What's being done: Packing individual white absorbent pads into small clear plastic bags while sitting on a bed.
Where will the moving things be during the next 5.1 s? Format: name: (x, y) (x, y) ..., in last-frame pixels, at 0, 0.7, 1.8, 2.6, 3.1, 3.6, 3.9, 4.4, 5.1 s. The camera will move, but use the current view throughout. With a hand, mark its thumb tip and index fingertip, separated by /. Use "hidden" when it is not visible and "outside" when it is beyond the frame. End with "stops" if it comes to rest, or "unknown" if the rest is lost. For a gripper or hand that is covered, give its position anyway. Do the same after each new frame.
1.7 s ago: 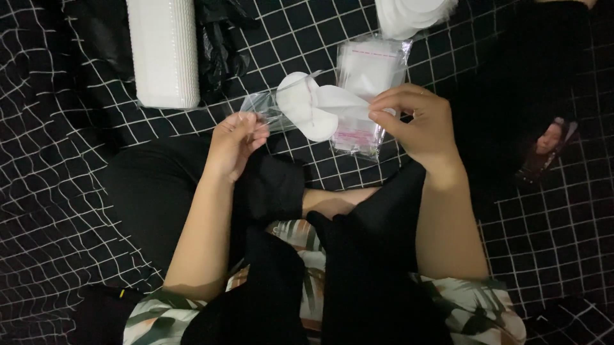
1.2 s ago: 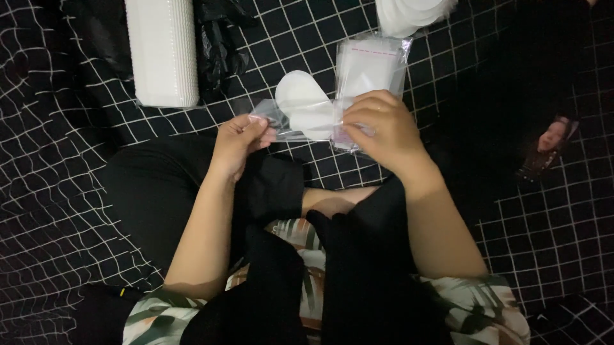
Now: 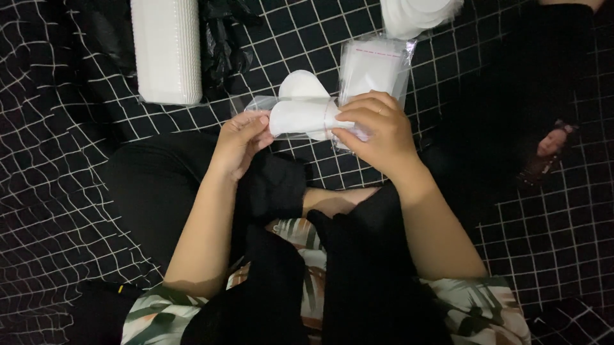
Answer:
white oval pad: (307, 117) (299, 118) (279, 121) (279, 108) (285, 107) (280, 103) (274, 105) (273, 106) (270, 115)
small clear plastic bag: (294, 118) (288, 116) (266, 115) (279, 110) (285, 108) (280, 105) (272, 105) (272, 106) (270, 115)
left hand: (266, 117)/(270, 114) (265, 118)/(271, 101) (259, 112)/(237, 74) (297, 123)/(287, 80) (312, 138)/(301, 83) (301, 130)/(292, 76) (289, 133)/(279, 69) (295, 140)/(286, 69) (250, 93)/(255, 70)
right hand: (335, 130)/(338, 121) (328, 126)/(334, 128) (310, 137)/(315, 136) (307, 133)/(315, 131) (315, 127)/(320, 125) (310, 132)/(318, 123) (306, 136)/(312, 122) (306, 138)/(310, 121) (303, 145)/(300, 126)

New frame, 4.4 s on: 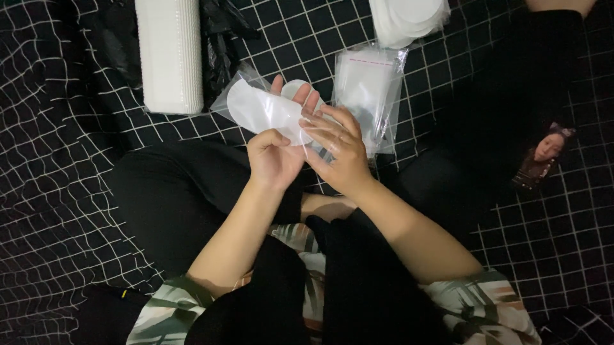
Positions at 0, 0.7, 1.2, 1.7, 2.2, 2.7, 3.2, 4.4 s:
white oval pad: (267, 113) (265, 122) (263, 124) (263, 121) (260, 119) (256, 124) stops
small clear plastic bag: (266, 113) (265, 122) (263, 124) (263, 121) (260, 119) (256, 122) (258, 121) (254, 124)
left hand: (288, 145)/(280, 79) (246, 102)/(251, 80) (246, 102)/(254, 88) (250, 103)/(248, 85) (253, 104)/(245, 84) (243, 98)/(234, 85) (245, 98)/(225, 81) (237, 99)/(219, 83)
right hand: (300, 143)/(302, 127) (296, 150)/(292, 132) (296, 153)/(289, 136) (296, 150)/(292, 134) (297, 151)/(290, 136) (293, 153)/(294, 145) (297, 150)/(292, 138) (292, 155)/(289, 142)

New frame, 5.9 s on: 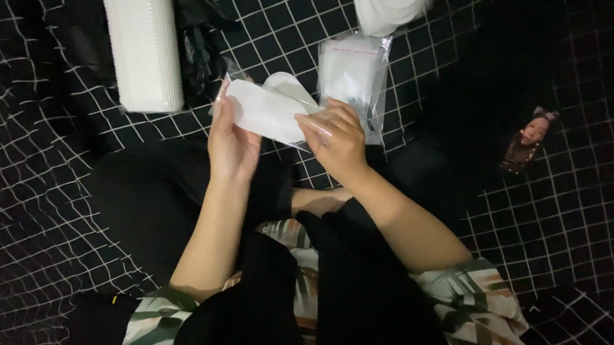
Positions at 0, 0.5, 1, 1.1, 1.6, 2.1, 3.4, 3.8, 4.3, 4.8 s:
white oval pad: (268, 111) (244, 113) (295, 132) (299, 124) (302, 130) (300, 131) (294, 136) (298, 143) (289, 144) (291, 146)
small clear plastic bag: (268, 112) (242, 112) (297, 135) (300, 128) (303, 134) (301, 135) (294, 140) (298, 146) (289, 147) (291, 149)
left hand: (223, 97)/(226, 79) (227, 103)/(206, 78) (292, 133)/(274, 87) (283, 126)/(268, 94) (284, 124)/(279, 107) (278, 123)/(270, 103) (290, 128)/(275, 101) (294, 133)/(277, 102) (291, 127)/(276, 99) (292, 129)/(274, 96)
right hand: (302, 120)/(297, 116) (349, 104)/(338, 99) (300, 128)/(304, 120) (306, 120)/(309, 114) (307, 122)/(317, 119) (320, 108)/(315, 115) (316, 128)/(308, 103) (319, 119)/(313, 110) (309, 132)/(304, 107) (307, 134)/(305, 106)

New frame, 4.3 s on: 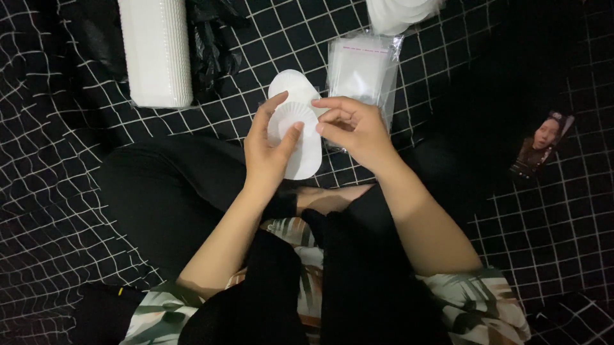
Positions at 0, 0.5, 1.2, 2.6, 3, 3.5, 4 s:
white oval pad: (297, 140) (299, 142) (302, 135) (341, 123) (344, 121) (342, 122) (347, 121)
small clear plastic bag: (297, 143) (299, 145) (302, 138) (340, 126) (343, 125) (341, 125) (346, 124)
left hand: (299, 123)/(285, 95) (301, 125)/(283, 91) (281, 117)/(283, 120) (327, 158)/(326, 163) (326, 161)/(327, 161) (328, 156)/(319, 163) (330, 158)/(325, 171)
right hand: (317, 128)/(313, 103) (315, 130)/(314, 102) (331, 105)/(328, 109) (352, 82)/(358, 90) (354, 84)/(358, 91) (355, 85)/(362, 100) (359, 82)/(364, 94)

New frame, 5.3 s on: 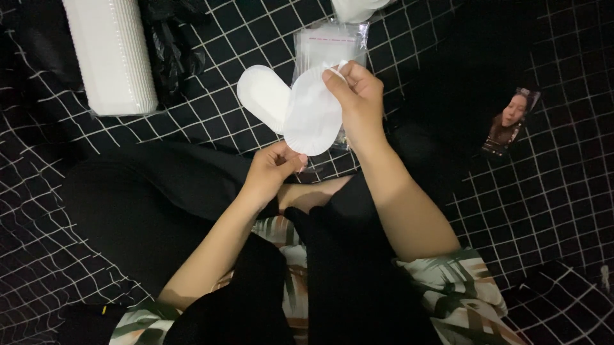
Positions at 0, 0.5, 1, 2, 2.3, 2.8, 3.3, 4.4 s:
white oval pad: (313, 111) (315, 112) (317, 106) outside outside outside stops
small clear plastic bag: (313, 114) (315, 115) (316, 109) outside outside outside stops
left hand: (305, 158)/(303, 161) (302, 150)/(294, 166) (291, 151)/(292, 150) (186, 99)/(192, 91) (186, 98)/(193, 91) (184, 98)/(195, 93) (162, 96)/(190, 97) (163, 116)/(189, 111)
right hand: (325, 74)/(336, 88) (329, 72)/(329, 82) (334, 68)/(338, 79) outside outside outside (348, 75)/(352, 68) (349, 125)/(346, 115)

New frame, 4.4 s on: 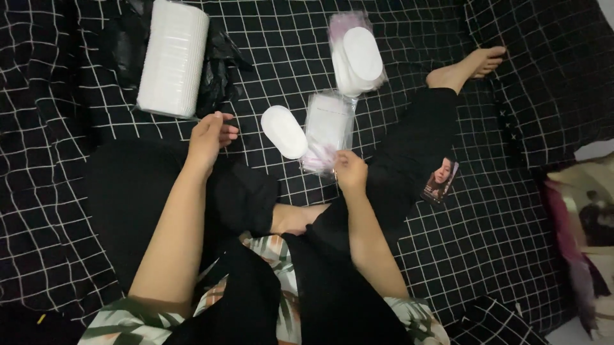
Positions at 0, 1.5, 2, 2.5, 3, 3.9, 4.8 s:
left hand: (217, 113)/(232, 117) (232, 120)/(239, 119) (231, 119)/(238, 118) (231, 120)/(237, 118) (231, 114)/(238, 112) (236, 119)/(242, 116) (247, 120)/(253, 118)
right hand: (338, 161)/(335, 154) (453, 203)/(451, 185) (451, 205)/(448, 187) (451, 204)/(472, 190) (460, 260)/(477, 250) (313, 163)/(326, 140) (321, 155)/(327, 152)

